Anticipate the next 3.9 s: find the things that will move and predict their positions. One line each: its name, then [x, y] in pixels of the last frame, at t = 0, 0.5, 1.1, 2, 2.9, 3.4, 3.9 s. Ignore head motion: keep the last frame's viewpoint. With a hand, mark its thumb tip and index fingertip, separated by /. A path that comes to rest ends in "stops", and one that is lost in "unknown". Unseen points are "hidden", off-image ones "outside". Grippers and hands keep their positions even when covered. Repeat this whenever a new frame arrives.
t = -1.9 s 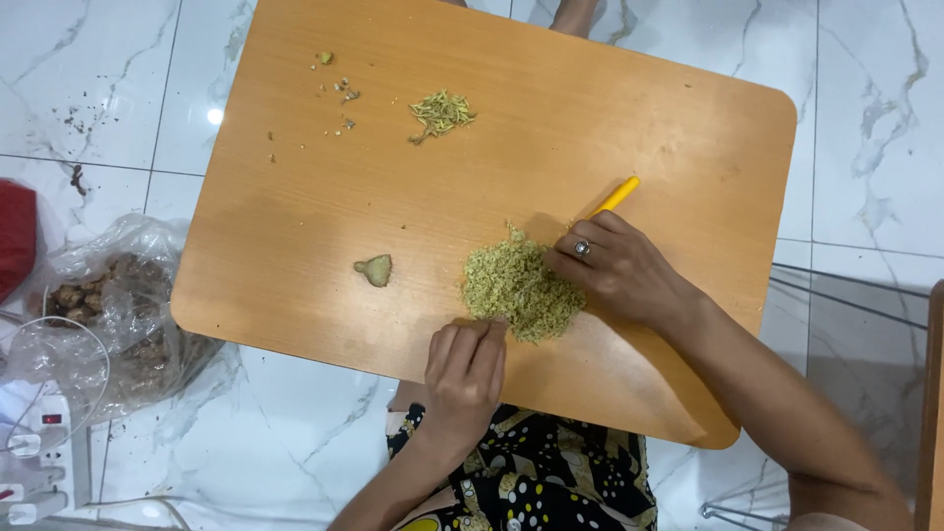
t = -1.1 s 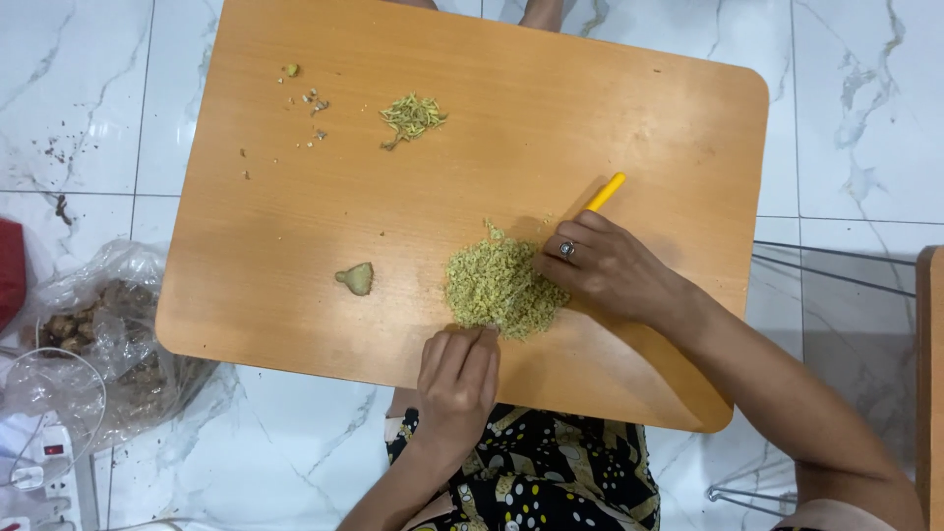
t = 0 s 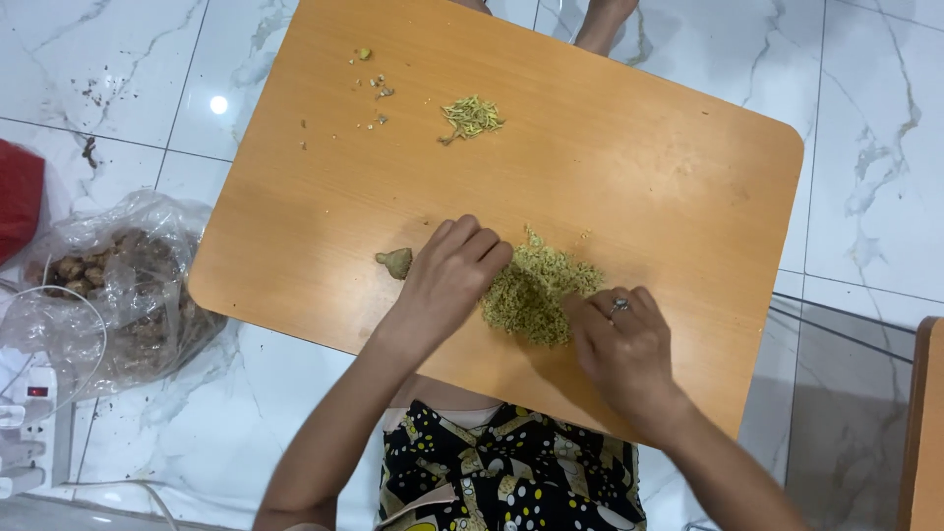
knife with yellow handle: [572, 308] [558, 320] [579, 319] [601, 319] [603, 309] [600, 313] [618, 303]
left hand: [497, 250]/[501, 254] [508, 254]/[495, 266] [514, 254]/[511, 258] [531, 251]/[524, 255] [531, 242]/[527, 249] [523, 253]/[517, 256] [540, 241]/[534, 245]
right hand: [578, 306]/[576, 318] [565, 316]/[548, 313] [580, 311]/[571, 320] [603, 305]/[588, 310] [610, 296]/[589, 297] [595, 300]/[576, 301] [612, 286]/[596, 285]

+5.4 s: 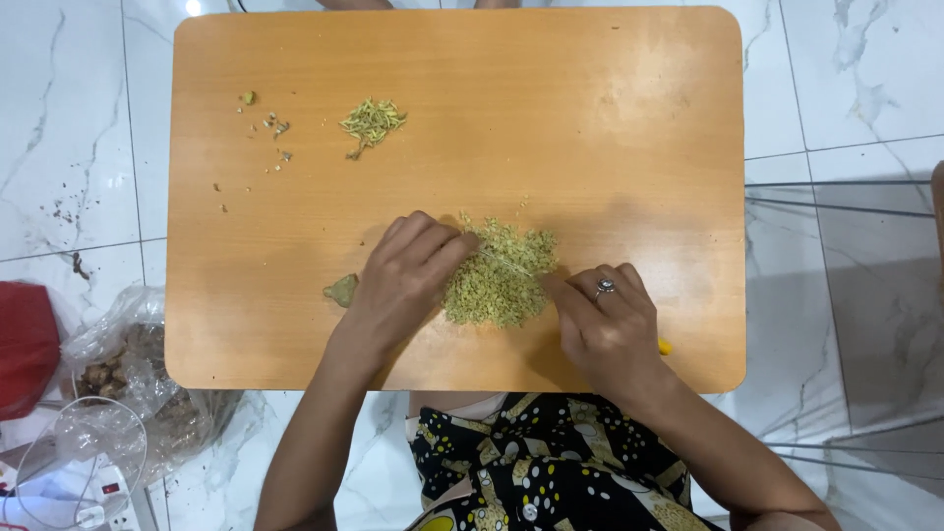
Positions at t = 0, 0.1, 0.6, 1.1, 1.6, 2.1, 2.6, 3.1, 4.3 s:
knife with yellow handle: [568, 294] [562, 294] [547, 290] [542, 282] [524, 281] [514, 282] [525, 283] stops
left hand: [460, 238]/[473, 243] [453, 241]/[465, 251] [447, 243]/[453, 257] [423, 268]/[442, 277] [416, 276]/[431, 283] [412, 287]/[420, 289] [416, 291]/[429, 292] [427, 286]/[435, 288] [425, 309]/[433, 311]
right hand: [564, 280]/[544, 288] [560, 279]/[540, 290] [543, 278]/[519, 285] [533, 269]/[517, 282] [521, 268]/[505, 281] [504, 269]/[489, 284] [521, 269]/[507, 288] [519, 270]/[506, 288] [520, 279]/[510, 296]

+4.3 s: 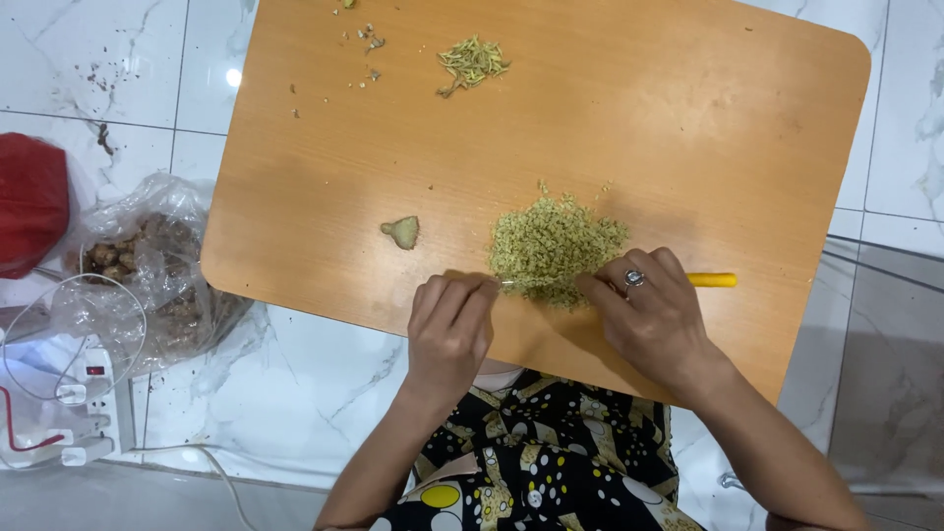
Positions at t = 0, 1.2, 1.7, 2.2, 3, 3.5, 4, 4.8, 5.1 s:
knife with yellow handle: [611, 282] [615, 285] [622, 309] [627, 281] [619, 259] [614, 259] [623, 264] [628, 262] [619, 265]
left hand: [490, 279]/[498, 283] [508, 287]/[516, 291] [502, 306]/[521, 307] [502, 278]/[521, 278] [494, 269]/[511, 269] [487, 267]/[513, 265] [497, 277]/[519, 275] [502, 275]/[524, 273] [491, 272]/[498, 267]
right hand: [601, 271]/[581, 286] [607, 276]/[591, 293] [619, 299]/[603, 316] [625, 266]/[606, 282] [611, 250]/[598, 264] [603, 250]/[588, 261] [620, 252]/[605, 265] stops

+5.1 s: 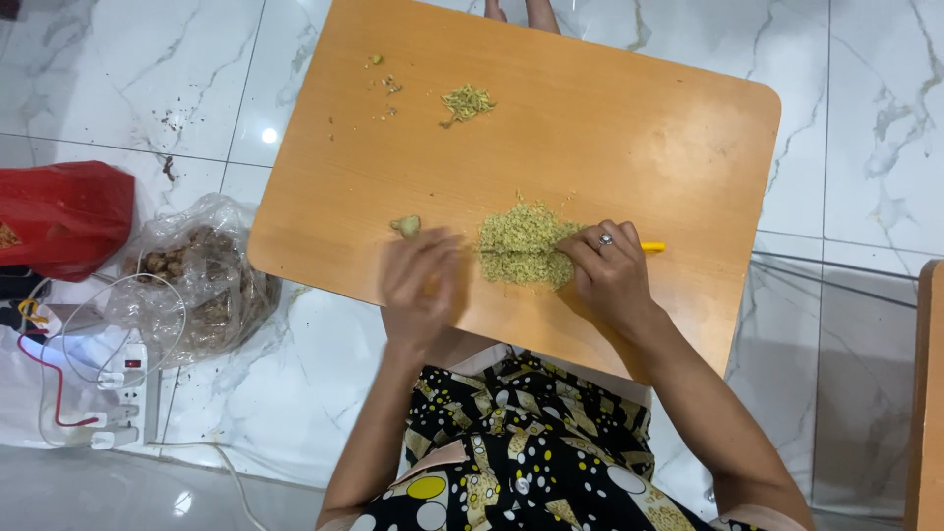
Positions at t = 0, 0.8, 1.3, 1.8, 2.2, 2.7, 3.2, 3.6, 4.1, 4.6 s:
knife with yellow handle: [566, 249] [573, 253] [577, 256] [572, 255] [571, 258] [574, 260] [582, 255] [586, 250] [581, 240] [566, 239]
left hand: [458, 250]/[462, 244] [261, 232]/[246, 226] [266, 246]/[244, 230] [262, 241]/[240, 226] [274, 230]/[250, 236] [270, 216]/[254, 228] [258, 221]/[260, 226] [262, 216]/[249, 220] [257, 225]/[244, 230] [248, 221]/[250, 222]
right hand: [571, 238]/[560, 251] [573, 243]/[562, 255] [579, 257]/[564, 256] [575, 257]/[558, 256] [570, 256]/[556, 262] [575, 254]/[556, 262] [579, 250]/[565, 258] [587, 241]/[572, 252] [582, 228]/[570, 242] [567, 228]/[553, 240]

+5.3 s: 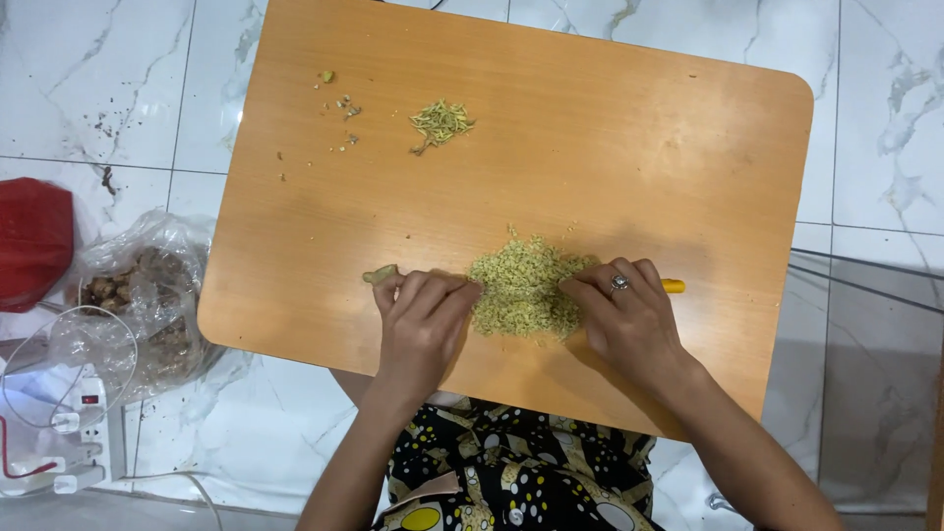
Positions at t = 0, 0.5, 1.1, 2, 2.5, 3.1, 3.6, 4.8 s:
knife with yellow handle: [577, 289] [584, 285] [537, 241] [552, 248] [557, 253] [576, 284] [583, 317] [591, 279]
left hand: [469, 292]/[482, 293] [474, 306]/[482, 307] [460, 313]/[477, 313] [476, 329]/[483, 314] [477, 327]/[488, 331] [471, 318]/[489, 320] [469, 298]/[487, 297] [479, 288]/[499, 288]
right hand: [583, 279]/[565, 292] [584, 272]/[573, 291] [531, 230]/[534, 246] [553, 256]/[542, 244] [557, 249]/[559, 262] [582, 267]/[572, 287] [596, 310]/[579, 319] [601, 262]/[591, 282]

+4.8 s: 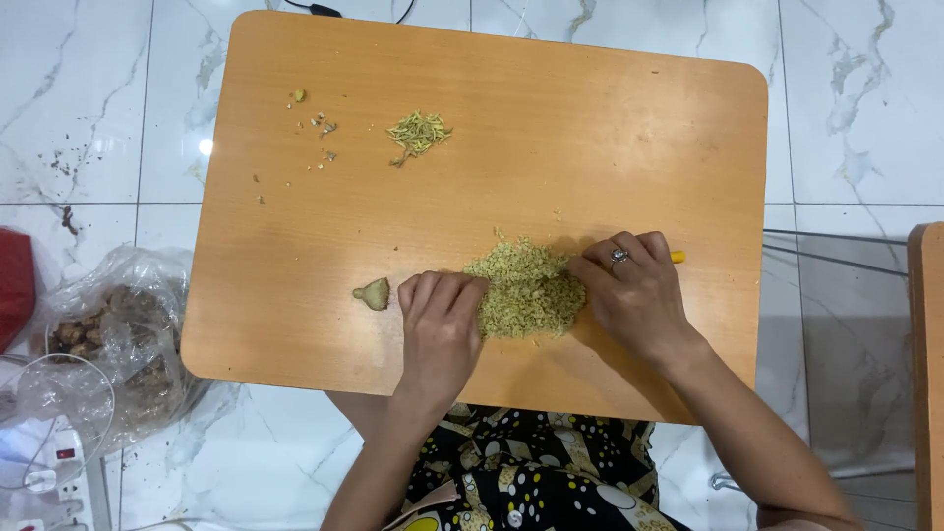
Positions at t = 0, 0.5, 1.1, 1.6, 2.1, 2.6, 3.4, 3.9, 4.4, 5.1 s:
knife with yellow handle: [578, 271] [577, 276] [574, 281] [571, 282] [588, 304] [588, 307] [564, 263] [567, 335] [534, 360] [544, 350]
left hand: [469, 288]/[489, 286] [471, 290]/[489, 288] [466, 311]/[484, 307] [471, 321]/[488, 320] [485, 333]/[496, 324] [487, 333]/[500, 336] [488, 326]/[496, 328] [453, 310]/[469, 310] [441, 313]/[453, 301] [450, 299]/[466, 299]
right hand: [587, 254]/[578, 274] [581, 262]/[567, 279] [582, 273]/[568, 283] [575, 273]/[567, 290] [591, 307]/[578, 294] [595, 295]/[591, 311] [544, 261]/[558, 270] [569, 332]/[569, 344] [535, 353]/[529, 349] [541, 340]/[539, 343]

